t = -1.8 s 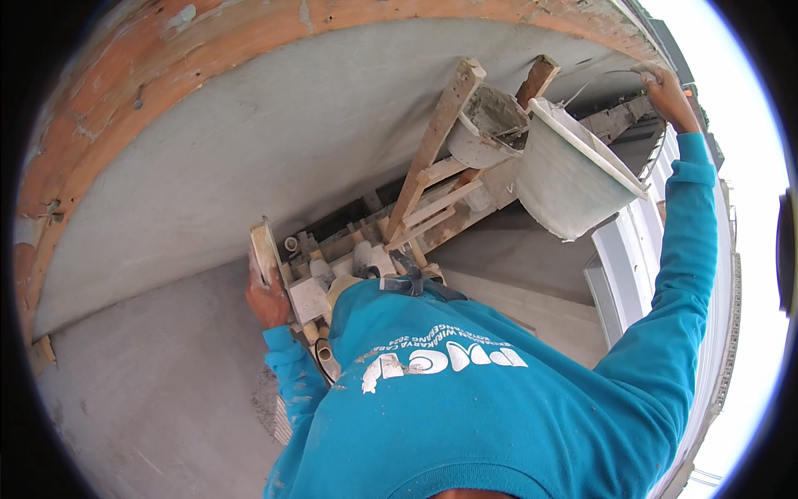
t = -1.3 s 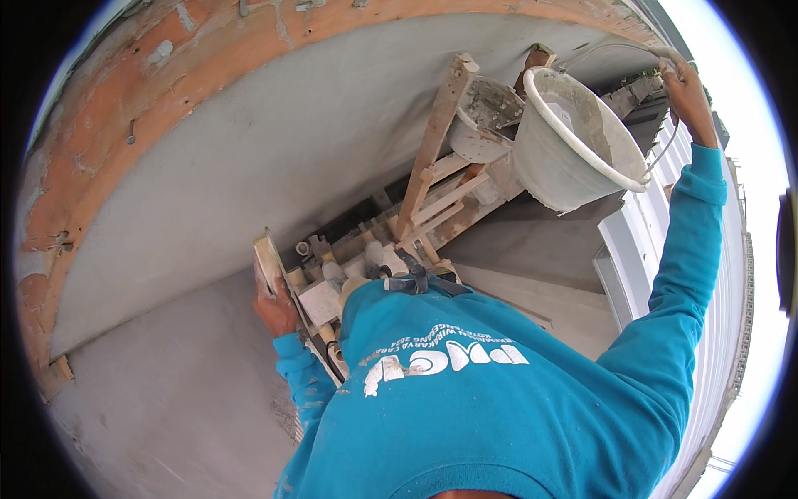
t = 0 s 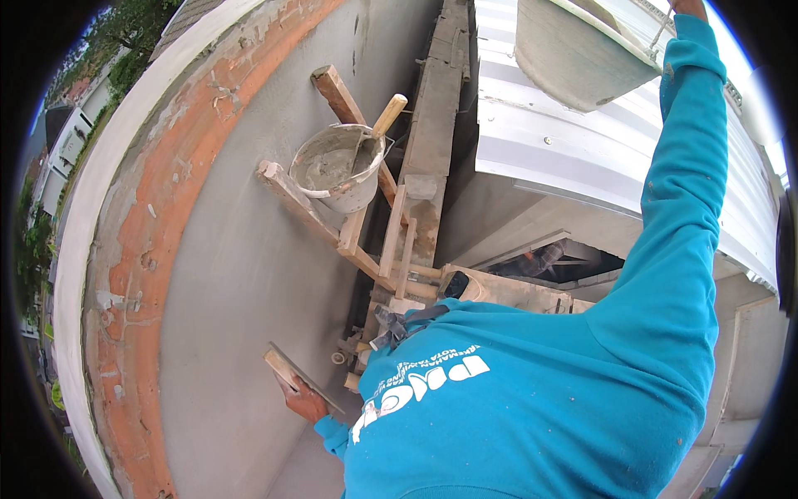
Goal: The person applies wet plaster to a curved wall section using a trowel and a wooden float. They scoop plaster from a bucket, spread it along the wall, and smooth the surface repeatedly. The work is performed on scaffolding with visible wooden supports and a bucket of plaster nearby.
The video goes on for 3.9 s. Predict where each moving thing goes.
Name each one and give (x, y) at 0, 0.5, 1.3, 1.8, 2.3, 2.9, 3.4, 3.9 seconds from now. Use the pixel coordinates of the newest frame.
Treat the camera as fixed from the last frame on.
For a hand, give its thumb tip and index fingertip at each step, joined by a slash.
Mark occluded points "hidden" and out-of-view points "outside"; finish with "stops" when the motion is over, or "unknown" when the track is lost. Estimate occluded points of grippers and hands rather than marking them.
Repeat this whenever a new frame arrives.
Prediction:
large pale green bucket: (581, 52) (641, 105) (646, 98) (649, 97) (609, 116) stops
wooden plastering float: (297, 377) (290, 361) (301, 392) (299, 393) (290, 410) (315, 427) (308, 412) (294, 404)
metal trowel with wooden handle: (377, 132) (377, 132) (377, 132) (377, 132) (377, 132) (372, 137) (348, 141) (358, 155)
left hand: (292, 374)/(274, 370) (291, 358)/(273, 350) (301, 391)/(283, 386) (302, 396)/(285, 390) (290, 412)/(271, 407) (313, 431)/(296, 431) (305, 414)/(291, 412) (294, 406)/(277, 404)
right hand: (637, 13)/(633, 10) (677, 70)/(674, 70) (697, 93)/(695, 95) (705, 101)/(704, 103) (397, 66)/(387, 49) (386, 125)/(384, 116) (358, 140)/(358, 134) (360, 144)/(360, 152)

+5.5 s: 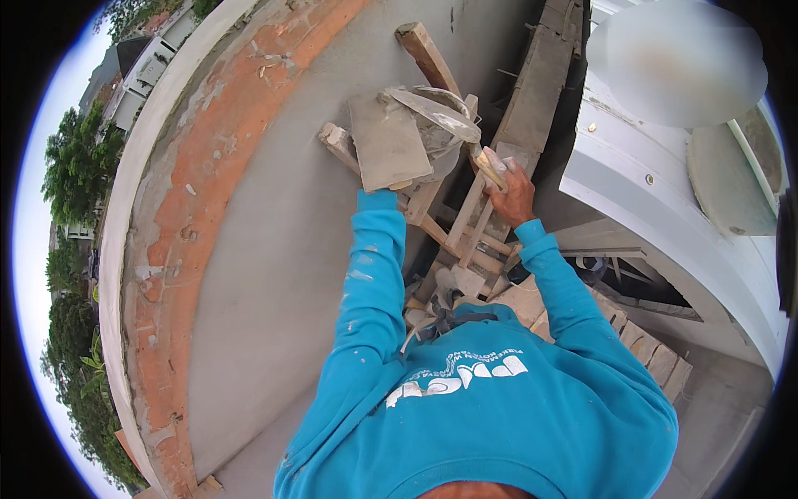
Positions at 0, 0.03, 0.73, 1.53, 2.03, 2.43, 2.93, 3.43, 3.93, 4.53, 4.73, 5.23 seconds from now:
wooden plastering float: (389, 141) (388, 142) (382, 147) (345, 217) (331, 297) (281, 442) outside (156, 486) (144, 447) (143, 467) (145, 472) (142, 463)
metal trowel with wooden handle: (459, 130) (459, 129) (460, 122) (435, 120) (434, 140) (434, 140) hidden hidden hidden hidden hidden hidden
left hand: (375, 108)/(370, 95) (376, 109)/(370, 96) (387, 113)/(378, 96) (329, 223)/(339, 205) (327, 316)/(324, 298) (280, 451)/(271, 440) outside (152, 485)/(153, 486) (135, 445)/(131, 451) (147, 479)/(152, 487) (144, 475)/(154, 487) (132, 456)/(147, 474)
right hand: (491, 181)/(490, 151) (490, 181)/(489, 151) (491, 167)/(492, 154) (449, 114)/(462, 94) (382, 169)/(373, 150) (289, 196)/(288, 161) (285, 181)/(301, 151) (288, 182)/(312, 151) (307, 172)/(338, 147) (311, 169)/(330, 151) (305, 175)/(329, 157) (295, 185)/(329, 163)

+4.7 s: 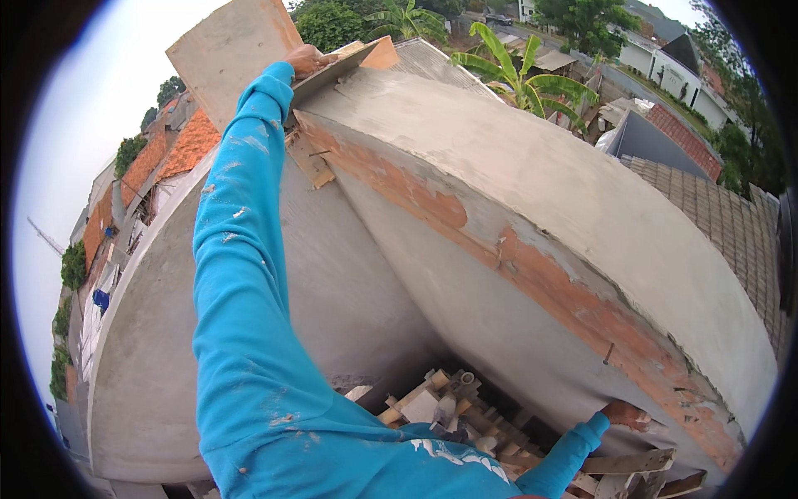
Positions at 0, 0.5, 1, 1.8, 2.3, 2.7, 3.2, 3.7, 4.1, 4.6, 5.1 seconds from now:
wooden plastering float: (337, 66) (362, 78) (483, 124) (515, 79) (322, 63) (392, 80) (326, 65) (349, 72) (408, 89) (591, 159) (709, 239)
left hand: (332, 62)/(312, 70) (377, 65)/(343, 78) (519, 128)/(452, 108) (529, 59)/(510, 51) (315, 62)/(290, 72) (403, 71)/(368, 72) (328, 59)/(301, 71) (363, 60)/(329, 71) (415, 68)/(383, 82) (609, 136)/(575, 143) (733, 221)/(705, 202)
right hand: (649, 419)/(649, 425) (647, 412)/(645, 426) (636, 399)/(641, 414) (644, 401)/(658, 412) unknown

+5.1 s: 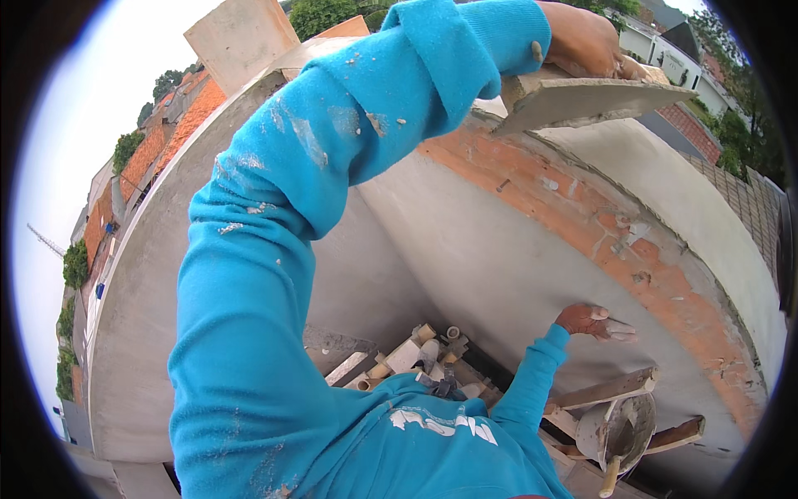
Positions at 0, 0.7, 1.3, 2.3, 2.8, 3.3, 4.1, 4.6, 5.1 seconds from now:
wooden plastering float: (591, 97) (467, 78) (333, 49) (672, 190) (398, 164) (366, 207) outside (324, 36) (351, 26)
left hand: (607, 73)/(578, 70) (496, 69)/(443, 60) (336, 37)/(311, 48) (710, 170)/(686, 151) (370, 176)/(387, 150) (321, 207)/(354, 196) (249, 112)/(232, 98) (255, 112)/(237, 103) (257, 109)/(239, 108)
right hand: (601, 311)/(615, 328) (598, 314)/(613, 329) (595, 312)/(612, 327) (602, 303)/(622, 321) (554, 300)/(570, 284) (395, 240)/(381, 233) outside (319, 36)/(328, 27) (348, 26)/(354, 15)

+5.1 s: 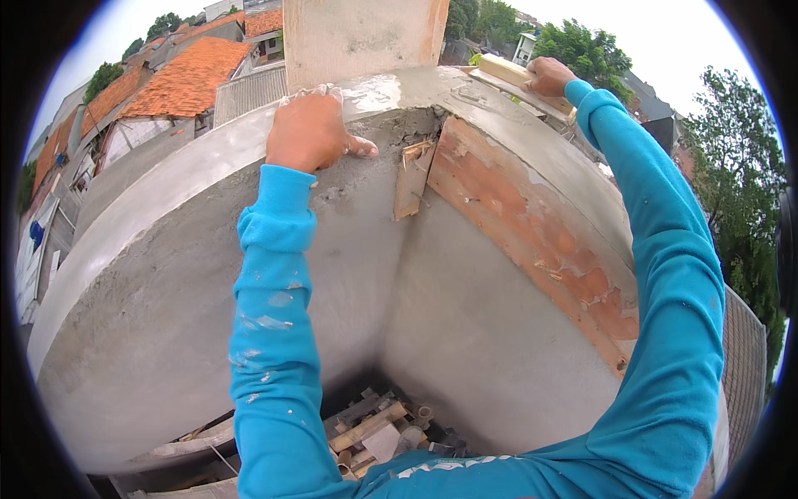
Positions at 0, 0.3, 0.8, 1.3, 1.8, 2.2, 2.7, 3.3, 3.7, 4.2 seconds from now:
wooden plastering float: (520, 87) (492, 58) (523, 118) (585, 88) (489, 65) (514, 68) (474, 65) (580, 152) (566, 94) (453, 83)
left hand: (369, 149)/(326, 122) (361, 154)/(320, 111) (363, 148)/(321, 122) (360, 155)/(321, 105) (364, 156)/(324, 102) (359, 156)/(322, 105) (359, 158)/(321, 103) (360, 151)/(321, 110) stops
right hand: (522, 88)/(527, 74) (493, 63)/(481, 51) (546, 129)/(514, 107) (593, 78)/(573, 80) (466, 58)/(479, 61) (502, 61)/(500, 54) (460, 64)/(452, 54) (591, 159)/(562, 136) (563, 76)/(563, 73) (432, 72)/(452, 69)

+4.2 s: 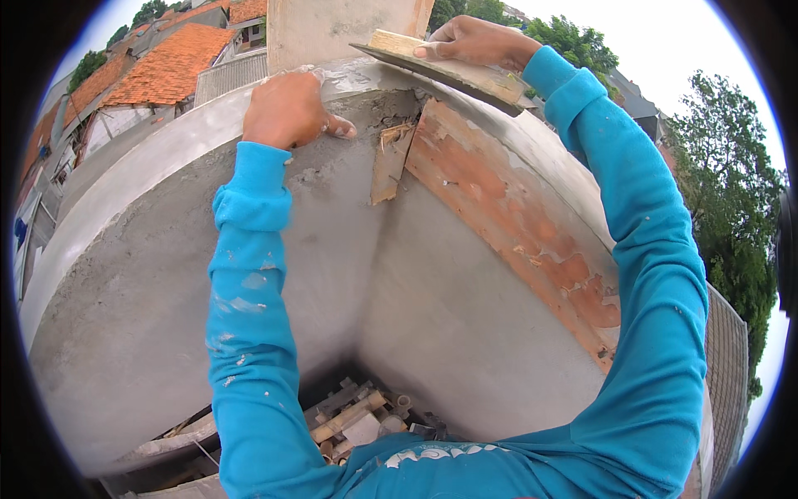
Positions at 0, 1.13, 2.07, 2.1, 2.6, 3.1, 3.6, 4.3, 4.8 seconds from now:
wooden plastering float: (443, 70) (614, 225) (642, 249) (650, 266) (710, 316) (626, 187) (589, 130) (646, 248) (712, 355)
left hand: (346, 131)/(308, 97) (342, 125)/(309, 77) (315, 128)/(294, 70) (318, 127)/(297, 69) (330, 122)/(306, 66) (330, 125)/(302, 69) (334, 129)/(302, 76) (332, 122)/(303, 67) (320, 113)/(303, 62)
right hand: (423, 57)/(442, 57) (633, 240)/(606, 195) (651, 256)/(625, 218) (661, 275)/(637, 233) (723, 312)/(715, 289) (625, 160)/(616, 159) (575, 117)/(565, 101) (656, 257)/(633, 210) (723, 337)/(719, 328)

